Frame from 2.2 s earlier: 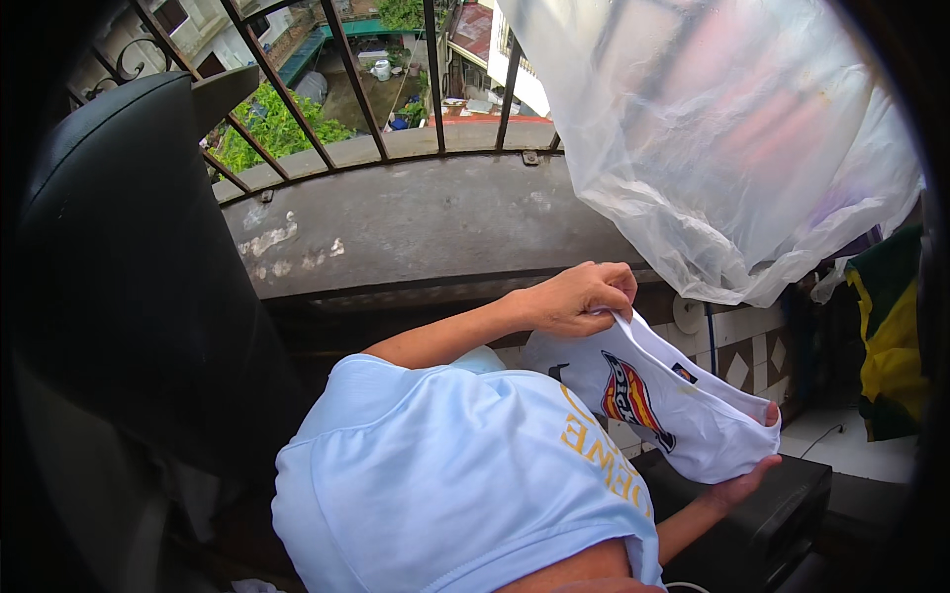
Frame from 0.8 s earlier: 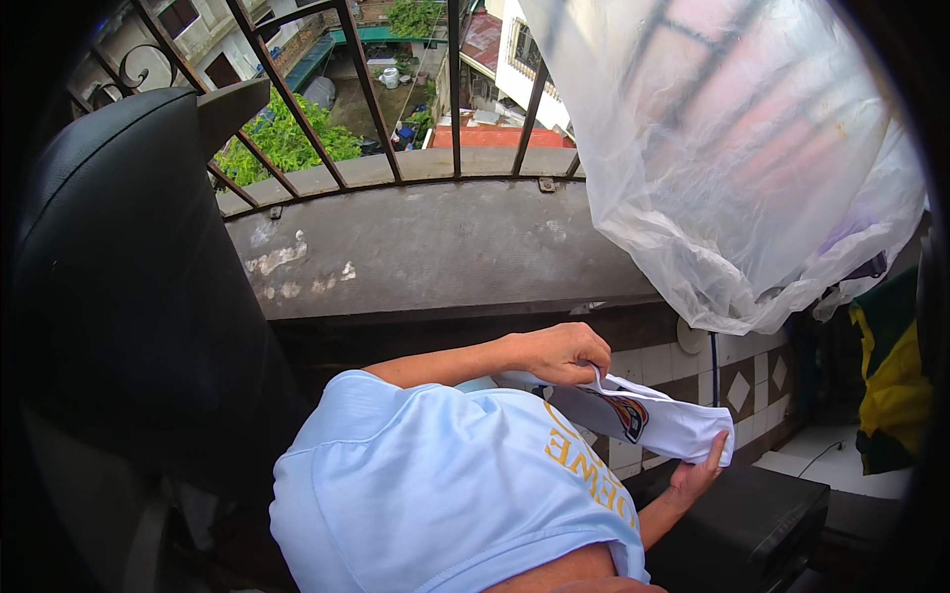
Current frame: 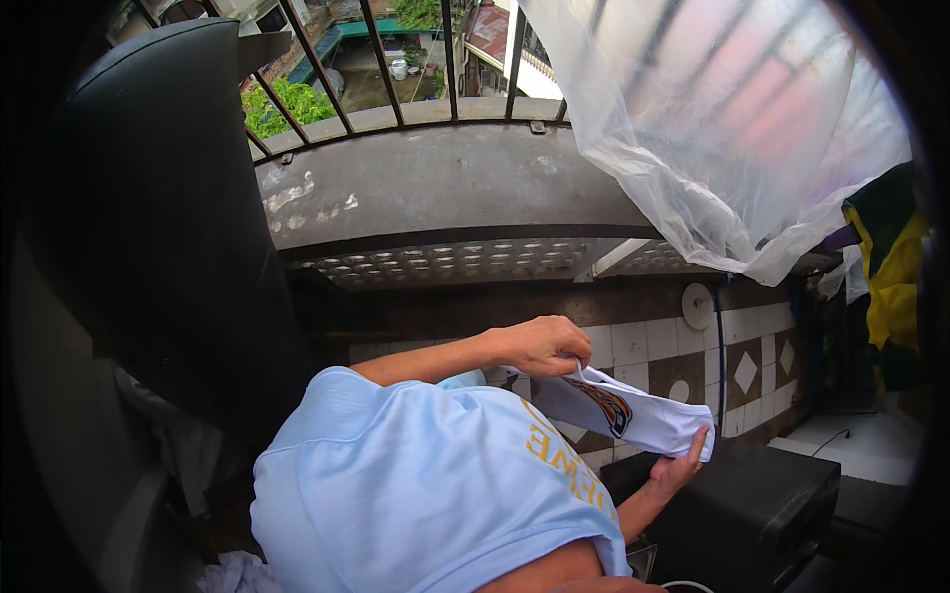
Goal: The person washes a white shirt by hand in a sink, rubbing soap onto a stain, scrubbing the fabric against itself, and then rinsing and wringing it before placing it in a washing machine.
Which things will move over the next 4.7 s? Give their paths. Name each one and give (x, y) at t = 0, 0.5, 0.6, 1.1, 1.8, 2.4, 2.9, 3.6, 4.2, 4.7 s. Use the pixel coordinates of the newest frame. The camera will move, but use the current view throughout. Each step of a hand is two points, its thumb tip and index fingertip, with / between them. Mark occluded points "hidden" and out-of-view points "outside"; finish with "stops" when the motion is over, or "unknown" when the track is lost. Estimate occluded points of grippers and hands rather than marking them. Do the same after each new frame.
white T-shirt with colorful logo: (620, 411) (607, 408) (606, 403) (589, 364) (592, 354) (567, 351) (573, 357) (581, 361) (578, 369) (576, 373)
left hand: (570, 365)/(577, 364) (571, 358)/(578, 359) (567, 349)/(575, 351) (535, 273)/(547, 277) (551, 256)/(568, 261) (545, 264)/(551, 266) (542, 280)/(550, 284) (549, 290)/(558, 293) (547, 295)/(555, 299) (544, 302)/(552, 305)
right hand: (706, 427)/(701, 415) (706, 436)/(701, 423) (708, 430)/(703, 417) (701, 412)/(699, 397) (712, 428)/(715, 416) (677, 408)/(666, 394) (670, 408)/(660, 393) (670, 400)/(662, 387) (670, 407)/(659, 393) (666, 408)/(654, 395)

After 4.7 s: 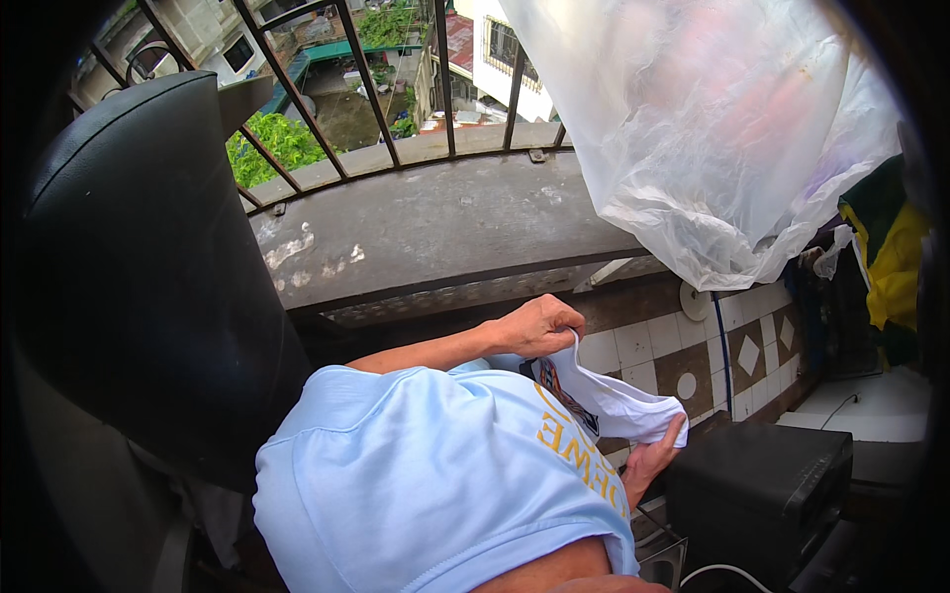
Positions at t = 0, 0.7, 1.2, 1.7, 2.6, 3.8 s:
white T-shirt with colorful logo: (598, 397) (598, 394) (594, 391) (599, 390) (605, 379) (662, 392)
left hand: (565, 338)/(572, 339) (563, 338)/(569, 339) (560, 335)/(567, 336) (566, 335)/(573, 335) (570, 310)/(577, 310) (678, 279)/(676, 283)
right hand: (683, 417)/(671, 405) (680, 409)/(667, 398) (675, 408)/(664, 397) (678, 408)/(666, 397) (708, 407)/(702, 390) (773, 436)/(762, 420)

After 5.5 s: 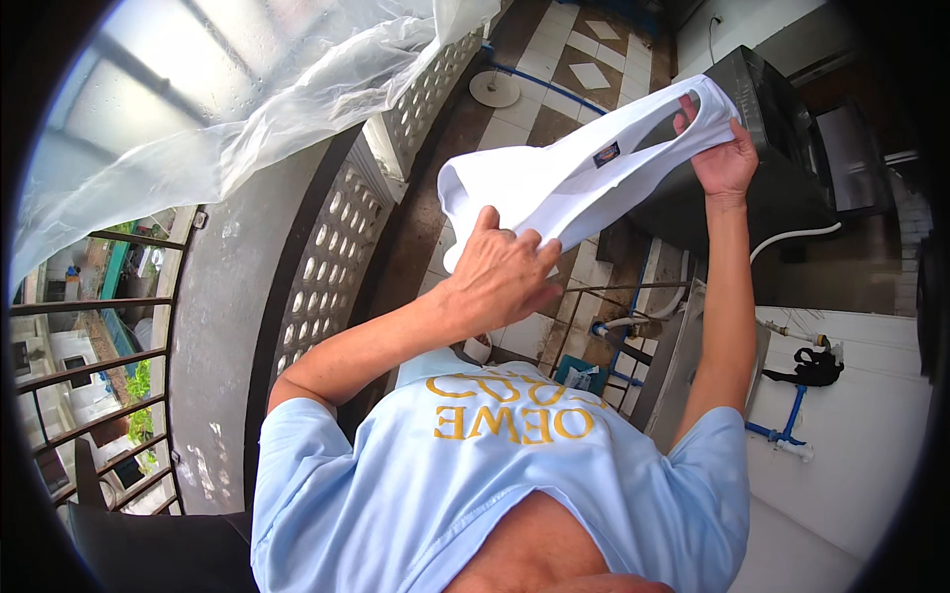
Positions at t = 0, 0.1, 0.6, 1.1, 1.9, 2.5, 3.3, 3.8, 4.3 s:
white T-shirt with colorful logo: (564, 178) (574, 209) (577, 222) (543, 194) (540, 236) (507, 247) (367, 342) (379, 329) (380, 309)
small strip of pale yellow tape: hidden hidden hidden hidden (502, 211) (476, 254) (403, 298) (381, 301) (383, 277)
left hand: (550, 286)/(551, 245) (611, 358)/(624, 326) (654, 388)/(677, 366) (473, 277)/(475, 239) (484, 222)/(487, 217) (455, 257)/(469, 256) (391, 300)/(407, 296) (358, 296)/(375, 298) (351, 272)/(372, 276)
right hand: (735, 119)/(708, 92) (720, 87)/(688, 74) (671, 65)/(647, 69) (696, 101)/(669, 92) (703, 122)/(680, 106) (609, 164)/(608, 169) (423, 310)/(400, 279) (405, 302)/(401, 289) (413, 293)/(413, 273)

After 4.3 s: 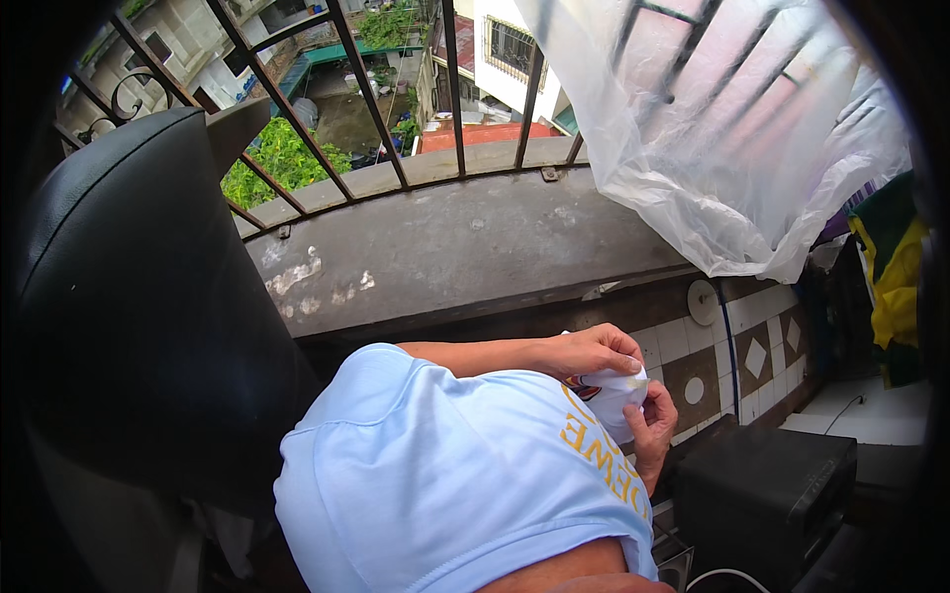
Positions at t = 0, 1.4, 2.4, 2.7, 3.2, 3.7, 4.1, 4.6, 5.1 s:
white T-shirt with colorful logo: (609, 394) (660, 503) outside outside outside outside outside outside outside
small strip of pale yellow tape: (634, 384) (706, 589) outside outside outside outside outside outside outside
left hand: (641, 369)/(639, 381) (720, 576)/(714, 581) unknown
right hand: (627, 406)/(636, 396) (676, 483)/(667, 454) outside outside outside outside outside outside outside

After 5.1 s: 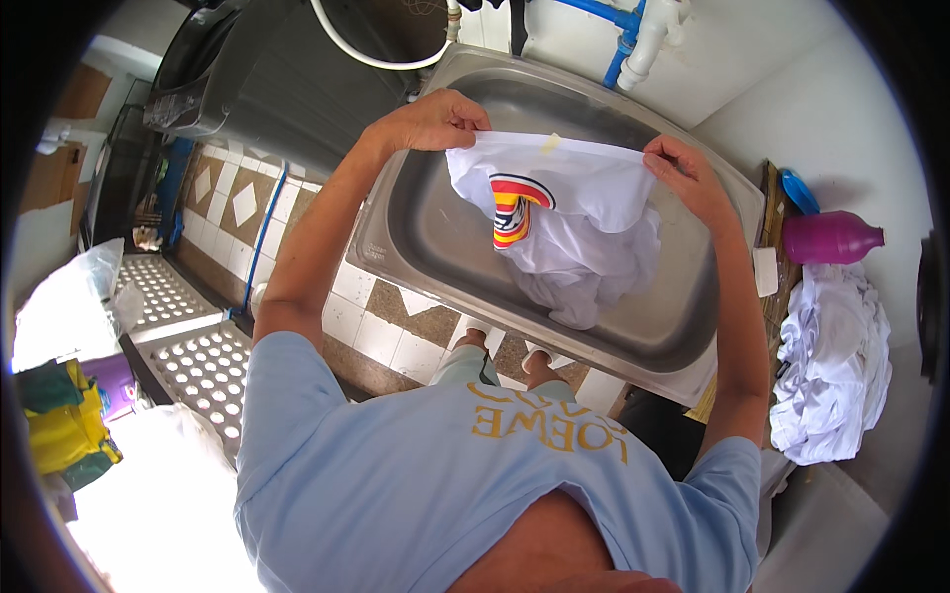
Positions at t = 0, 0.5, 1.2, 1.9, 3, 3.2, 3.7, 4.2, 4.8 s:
white T-shirt with colorful logo: (561, 215) (571, 205) (573, 206) (569, 204) (574, 224) (576, 226) (558, 219) (557, 221) (551, 232)
small strip of pale yellow tape: (551, 144) (571, 129) (572, 131) hidden hidden hidden (550, 151) (539, 166) (526, 184)
left hand: (469, 139)/(482, 142) (461, 116)/(477, 118) (462, 116)/(477, 119) (470, 127)/(480, 127) (588, 299)/(591, 274) (587, 294)/(586, 269) (485, 157)/(490, 157) (524, 166)/(533, 160) (522, 172)/(530, 174)
right hand: (644, 162)/(648, 166) (665, 133)/(666, 144) (665, 134)/(672, 147) (666, 139)/(670, 144) (622, 128)/(613, 121) (624, 132)/(616, 125) (636, 160)/(626, 164) (620, 179)/(615, 174) (543, 180)/(541, 173)

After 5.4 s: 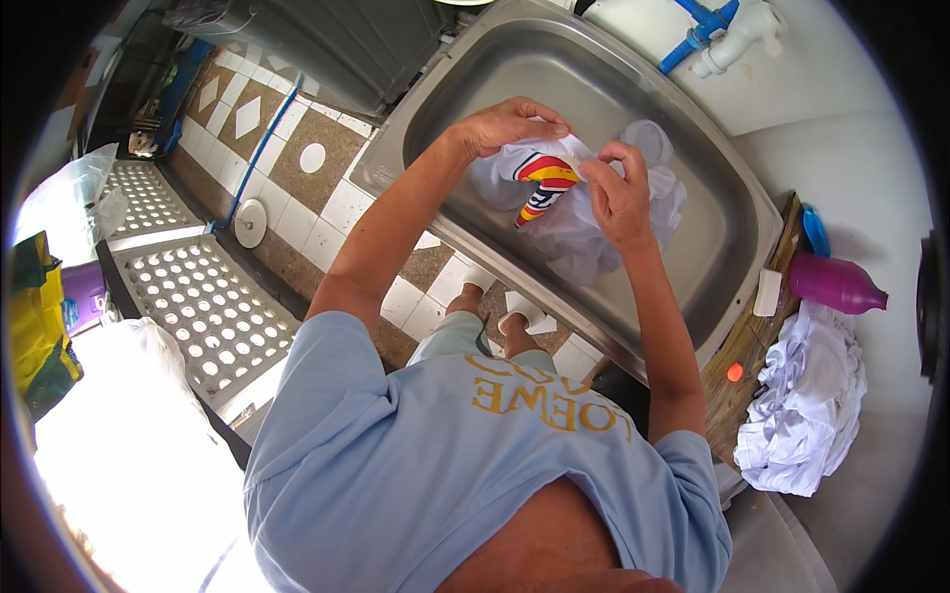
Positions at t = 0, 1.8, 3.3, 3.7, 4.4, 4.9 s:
white T-shirt with colorful logo: (572, 205) (593, 202) (584, 197) (579, 193) (603, 177) (613, 164)
small strip of pale yellow tape: (580, 160) (787, 224) hidden hidden hidden hidden
left hand: (567, 133)/(573, 137) (550, 125)/(559, 136) (563, 124)/(577, 134) (561, 118)/(565, 128) (576, 57)/(568, 74) (604, 34)/(588, 52)
right hand: (590, 175)/(586, 166) (795, 224)/(799, 223) (757, 176)/(753, 169) (638, 152)/(637, 160) (714, 145)/(709, 159) (739, 134)/(733, 150)

